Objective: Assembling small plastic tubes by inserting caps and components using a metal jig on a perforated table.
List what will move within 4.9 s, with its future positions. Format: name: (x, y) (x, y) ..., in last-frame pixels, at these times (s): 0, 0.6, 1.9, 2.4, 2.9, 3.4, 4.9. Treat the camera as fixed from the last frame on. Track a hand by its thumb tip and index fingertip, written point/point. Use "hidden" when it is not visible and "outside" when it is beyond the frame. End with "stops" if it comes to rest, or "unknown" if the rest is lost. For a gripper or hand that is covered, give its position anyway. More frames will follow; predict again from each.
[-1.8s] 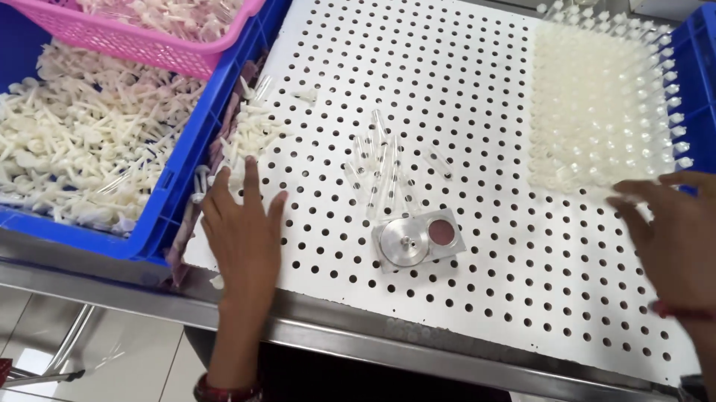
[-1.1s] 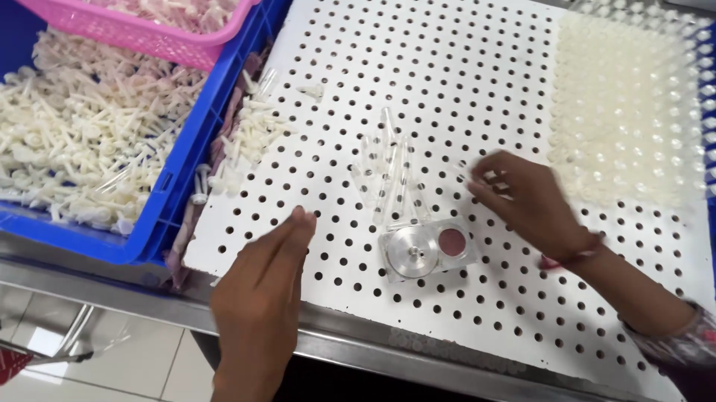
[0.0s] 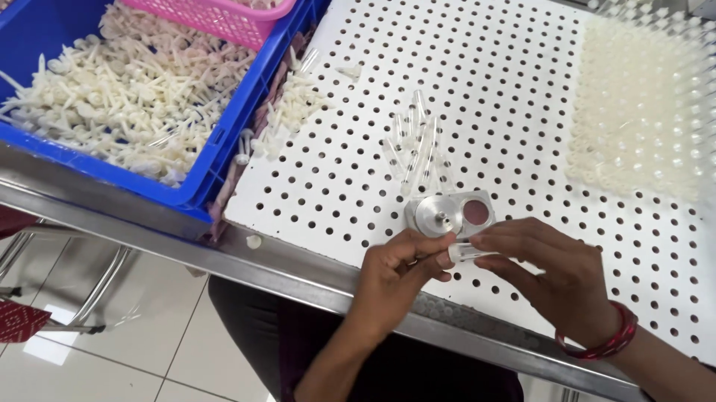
clear plastic tube: (475, 251) (629, 266) hidden hidden hidden hidden hidden
white plastic nozzle cap: (454, 254) (595, 263) hidden hidden hidden hidden hidden
pile of white plastic nozzle caps: (293, 109) (305, 108) (318, 155) (335, 161) stops
clear plastic tube: hidden hidden hidden hidden (486, 212) (493, 244) hidden
white plastic nozzle cap: hidden hidden hidden hidden (396, 279) (463, 251) hidden
left hand: (446, 257)/(453, 238) (331, 153)/(283, 108) (359, 170)/(372, 144) (367, 183)/(374, 169) (398, 281)/(398, 270) (453, 262)/(455, 241) (378, 171)/(384, 139)
right hand: (481, 265)/(481, 239) (631, 261)/(624, 253) (634, 205)/(653, 193) (456, 177)/(463, 158) (489, 227)/(483, 195) (505, 253)/(491, 234) (431, 183)/(416, 169)

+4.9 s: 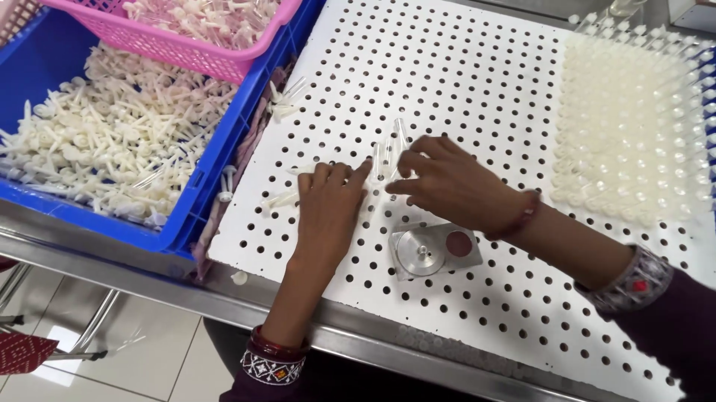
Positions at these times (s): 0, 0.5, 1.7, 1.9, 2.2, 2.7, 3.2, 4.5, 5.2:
clear plastic tube: hidden (505, 231) (540, 241) hidden hidden hidden hidden hidden hidden
clear plastic tube: hidden (423, 155) (423, 155) (423, 155) (423, 155) (427, 154) (493, 230) (701, 214) hidden
left hand: (362, 194)/(366, 162) (363, 284)/(369, 279) (427, 251)/(421, 229) (355, 213)/(340, 180) (348, 213)/(342, 186) (359, 213)/(349, 198) (355, 234)/(357, 217) (370, 234)/(360, 206) (352, 225)/(343, 206)
right hand: (416, 204)/(400, 191) (499, 243)/(491, 226) (548, 250)/(543, 232) (696, 227)/outside (703, 223)/outside (444, 159)/(433, 145) (501, 240)/(493, 214) (660, 237)/(668, 221) (433, 143)/(427, 138)

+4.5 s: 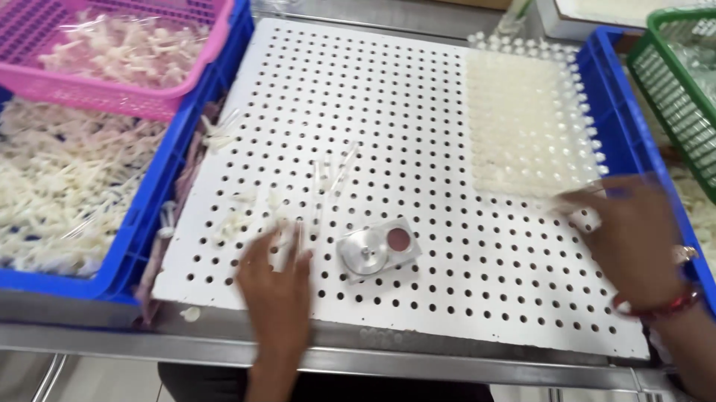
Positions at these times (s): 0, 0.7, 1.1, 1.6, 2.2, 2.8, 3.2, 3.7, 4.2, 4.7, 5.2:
clear plastic tube: (348, 157) (345, 166) (430, 220) (419, 240) (425, 275) (456, 267) (512, 191) hidden hidden hidden hidden
white plastic nozzle cap: hidden hidden hidden (372, 279) (405, 273) (427, 276) (490, 196) hidden hidden hidden hidden
clear plastic tube: hidden hidden (350, 184) (350, 184) (350, 184) (350, 184) (350, 184) (351, 186) (416, 230) (431, 245) (418, 269)
white plastic nozzle cap: hidden hidden hidden hidden hidden hidden hidden hidden (265, 275) (386, 276) (398, 276)
left hand: (315, 254)/(301, 228) (298, 248)/(287, 231) (314, 295)/(321, 278) (368, 291)/(367, 278) (396, 285)/(397, 264) (406, 298)/(408, 281) (270, 244)/(249, 215) (275, 244)/(262, 231) (293, 258)/(267, 267) (384, 288)/(380, 271) (395, 295)/(400, 280)
right hand: (561, 216)/(564, 202) (365, 161)/(359, 156) (438, 227)/(430, 212) (431, 254)/(421, 232) (437, 277)/(433, 255) (454, 270)/(444, 262) (507, 197)/(513, 185) (362, 192)/(361, 181) (427, 244)/(414, 221) (439, 258)/(428, 238) (430, 269)/(419, 256)

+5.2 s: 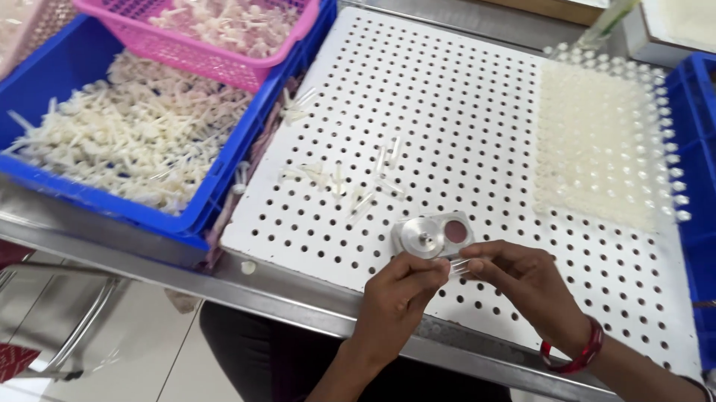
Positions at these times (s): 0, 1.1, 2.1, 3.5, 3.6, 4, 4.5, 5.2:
clear plastic tube: (390, 186) (448, 190) (477, 263) hidden hidden hidden hidden hidden
clear plastic tube: (395, 152) (395, 152) (395, 152) (475, 203) (470, 220) (469, 228) (478, 263) (617, 215)
white plastic nozzle cap: hidden hidden hidden hidden hidden (420, 263) (453, 268) hidden
left hand: (442, 284)/(449, 271) (325, 202)/(318, 185) (443, 270)/(447, 258) (362, 306)/(370, 279) (358, 307)/(372, 275) (411, 279)/(418, 263) (449, 275)/(454, 263) (374, 196)/(365, 184)
right hand: (477, 268)/(467, 254) (458, 209)/(453, 195) (483, 272)/(479, 251) (473, 225)/(466, 196) (471, 239)/(464, 212) (472, 247)/(465, 220) (482, 274)/(472, 257) (601, 223)/(611, 220)

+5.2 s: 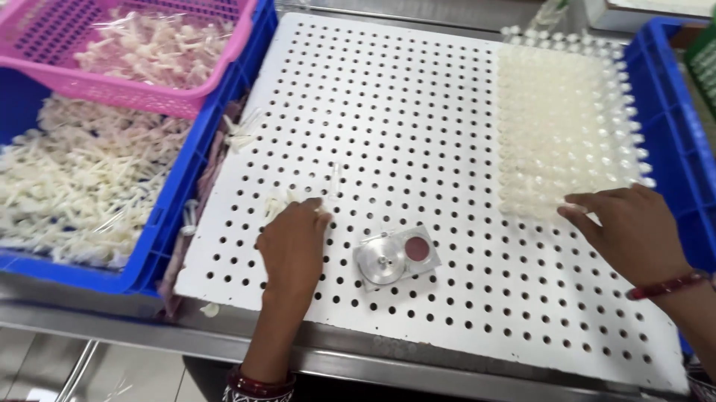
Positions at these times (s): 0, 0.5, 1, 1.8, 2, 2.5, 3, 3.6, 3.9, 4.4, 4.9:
clear plastic tube: (336, 180) (318, 194) (426, 229) (434, 276) (437, 266) (576, 202) hidden hidden hidden hidden hidden
clear plastic tube: (298, 236) (298, 236) (298, 236) (298, 236) (298, 236) (298, 236) (310, 231) (410, 241) (414, 251) (429, 286) (611, 204)
white plastic nozzle cap: hidden hidden hidden hidden hidden hidden (275, 207) (359, 255) (407, 281) (420, 273) (586, 205)
left hand: (327, 219)/(317, 206) (291, 251)/(283, 223) (316, 330)/(329, 302) (400, 284)/(404, 265) (411, 290)/(418, 268) (284, 211)/(261, 179) (281, 223)/(276, 214) (328, 286)/(335, 273) (398, 293)/(399, 278) (413, 283)/(420, 263) (298, 225)/(258, 191)
right hand: (564, 215)/(575, 209) (345, 183)/(324, 178) (432, 238)/(422, 218) (435, 274)/(432, 252) (448, 270)/(442, 259) (566, 206)/(576, 197) (335, 226)/(332, 219) (446, 244)/(432, 223) (443, 253)/(432, 229) (450, 271)/(441, 254) (595, 211)/(605, 201)

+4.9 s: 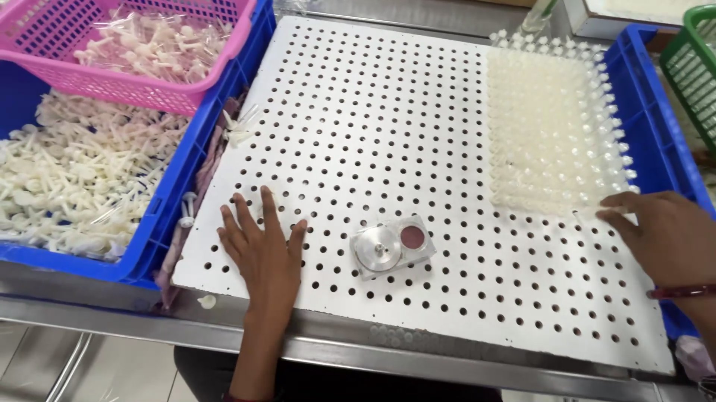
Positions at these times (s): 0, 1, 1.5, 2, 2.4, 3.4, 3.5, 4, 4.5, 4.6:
clear plastic tube: (247, 115) (245, 146) (304, 168) (384, 196) (405, 244) (442, 272) (446, 262) (654, 224) (649, 217) (581, 223)
white plastic nozzle cap: hidden hidden hidden hidden hidden (420, 268) (420, 262) (608, 229) (599, 221) (534, 234)
left hand: (306, 225)/(268, 191) (305, 217)/(238, 184) (310, 226)/(300, 194) (300, 228)/(292, 204) (330, 264)/(333, 253) (416, 276)/(420, 258) (419, 274)/(423, 254) (340, 228)/(292, 178) (371, 260)/(372, 237) (403, 279)/(411, 261)
right hand: (595, 219)/(604, 210) (251, 174)/(251, 157) (330, 211)/(307, 193) (403, 221)/(395, 195) (432, 255)/(415, 227) (449, 272)/(443, 252) (449, 260)/(445, 248) (618, 236)/(626, 224) (598, 238)/(602, 221) (566, 251)/(563, 228)

